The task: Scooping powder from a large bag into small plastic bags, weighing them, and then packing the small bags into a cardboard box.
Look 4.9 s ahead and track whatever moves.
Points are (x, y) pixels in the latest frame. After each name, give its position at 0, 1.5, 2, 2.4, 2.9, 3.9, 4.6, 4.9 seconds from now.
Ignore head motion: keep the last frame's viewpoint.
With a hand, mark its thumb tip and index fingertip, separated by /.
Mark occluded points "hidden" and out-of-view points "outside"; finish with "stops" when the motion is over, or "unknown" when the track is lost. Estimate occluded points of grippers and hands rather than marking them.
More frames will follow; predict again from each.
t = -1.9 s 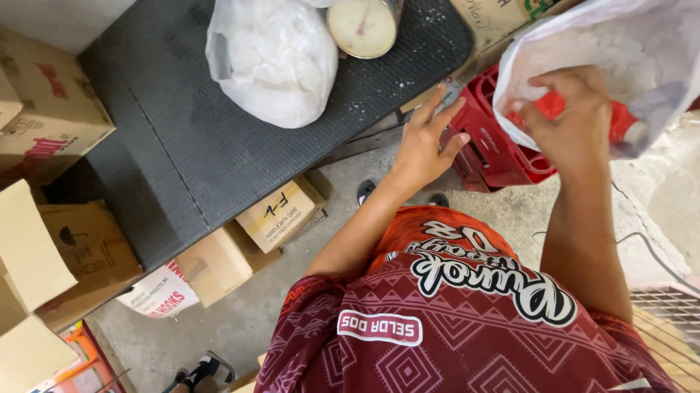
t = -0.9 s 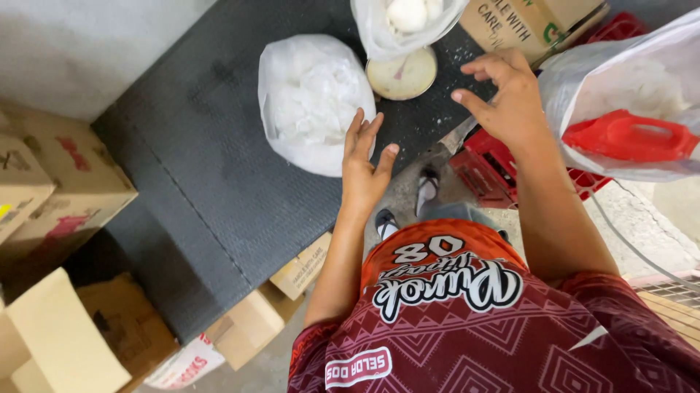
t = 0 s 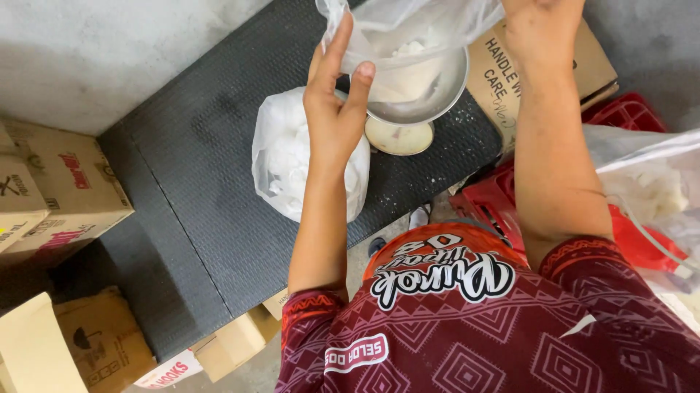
small clear plastic bag: (407, 49) (411, 34) (401, 45) (402, 48) (465, 83) (471, 91) (452, 85) (459, 62)
left hand: (369, 67)/(348, 24) (417, 56)/(402, 37) (401, 54)/(401, 45) (403, 56)/(410, 49) (442, 96)/(437, 49) (431, 66)/(447, 48) (436, 64)/(439, 57) (424, 38)/(430, 19)

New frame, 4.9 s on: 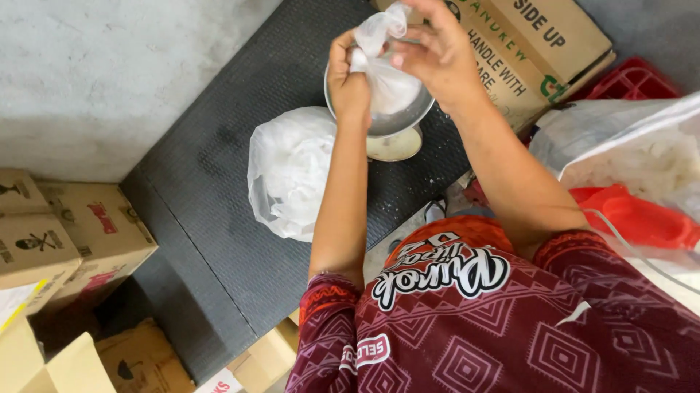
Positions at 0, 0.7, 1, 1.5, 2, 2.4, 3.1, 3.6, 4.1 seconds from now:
small clear plastic bag: (385, 71) (382, 57) (380, 63) (381, 65) (396, 69) (387, 81) (372, 126) (288, 265) outside
left hand: (363, 50)/(363, 33) (381, 63)/(376, 47) (391, 77)/(386, 71) (378, 64)/(372, 60) (396, 86)/(381, 69) (387, 103)/(353, 64) (348, 132)/(346, 131) (269, 290)/(261, 291) outside
right hand: (393, 60)/(403, 8) (393, 67)/(389, 59) (399, 59)/(392, 51) (387, 64)/(393, 59) (389, 46)/(395, 44) (408, 66)/(409, 25) (381, 111)/(375, 99) (279, 255)/(279, 253) outside

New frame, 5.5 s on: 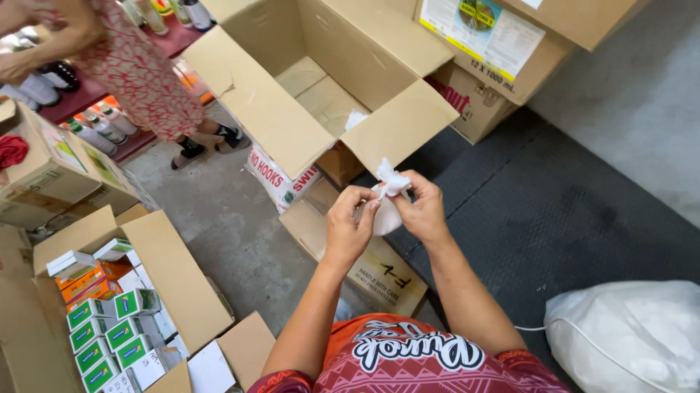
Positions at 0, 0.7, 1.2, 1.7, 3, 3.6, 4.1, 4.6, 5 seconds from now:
small clear plastic bag: (386, 202) (346, 105) (301, 107) (270, 123) hidden hidden hidden hidden hidden
left hand: (376, 199)/(373, 197) (331, 94)/(327, 87) (290, 98)/(294, 92) (257, 112)/(258, 107) (530, 239)/(537, 237) (644, 272)/(652, 272) (610, 297)/(624, 305) (686, 375)/outside outside
right hand: (389, 187)/(387, 182) (357, 88)/(362, 82) (314, 97)/(312, 87) (278, 117)/(274, 104) (543, 247)/(548, 244) (629, 337)/(637, 337) (644, 355)/(654, 356) outside outside

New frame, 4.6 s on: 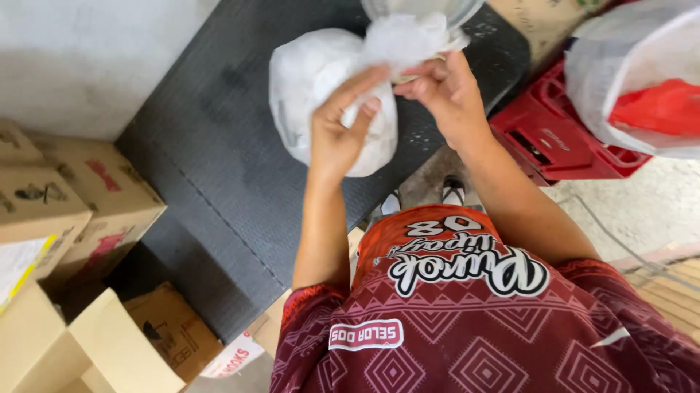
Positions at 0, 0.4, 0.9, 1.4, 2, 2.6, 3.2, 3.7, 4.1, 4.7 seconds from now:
small clear plastic bag: (407, 42) (474, 32) (482, 49) (508, 55) (482, 31) outside outside outside outside outside
left hand: (375, 99)/(378, 76) (466, 87)/(435, 46) (400, 71)/(402, 68) (451, 84)/(442, 79) (410, 57)/(401, 27) (333, 36)/outside (339, 35)/outside (346, 31)/outside (350, 40)/outside (360, 40)/outside
right hand: (416, 83)/(417, 60) (459, 77)/(462, 46) (532, 43)/(533, 26) (553, 31)/(545, 33) (535, 39)/(527, 12) outside outside (375, 44)/(362, 20) (393, 46)/(371, 35) (416, 55)/(409, 54)

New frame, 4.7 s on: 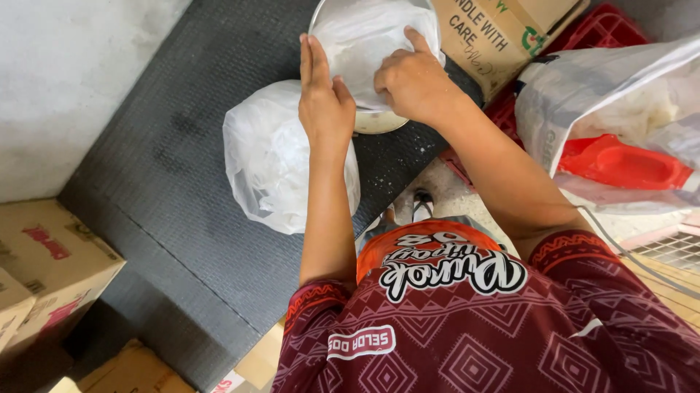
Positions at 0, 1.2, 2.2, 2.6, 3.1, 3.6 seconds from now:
red plastic scoop: (625, 164) (601, 129) (596, 119) (601, 111) (596, 115) (589, 104)
small clear plastic bag: (370, 46) outside stops
left hand: (335, 82)/(311, 38) (555, 113)/(579, 78) (539, 116)/(521, 120) (538, 124)/(525, 127) (545, 124)/(532, 127) (544, 128)/(538, 125)
right hand: (391, 94)/(384, 93) (602, 145)/(609, 125) (592, 134)/(596, 128) (599, 127)/(604, 120) (591, 131)/(598, 123) (587, 123)/(586, 116)

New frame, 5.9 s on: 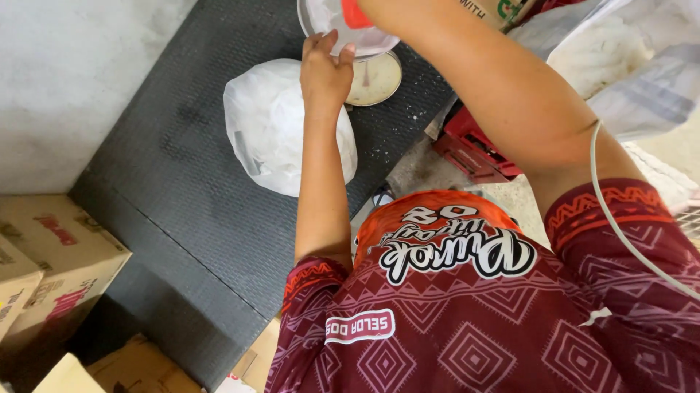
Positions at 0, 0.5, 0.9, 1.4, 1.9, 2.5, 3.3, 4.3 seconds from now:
red plastic scoop: hidden hidden hidden (660, 136) (617, 105) (586, 112) (637, 140) (367, 53)
small clear plastic bag: (350, 31) (364, 26) (334, 47) (334, 47) (334, 47) (334, 47) (334, 47) (316, 58)
left hand: (350, 45)/(336, 32) (356, 36)/(335, 1) (456, 73)/(457, 35) (542, 126)/(558, 102) (566, 135)/(570, 106) (576, 137)/(580, 109) (529, 115)/(529, 85) (322, 100)/(296, 70)

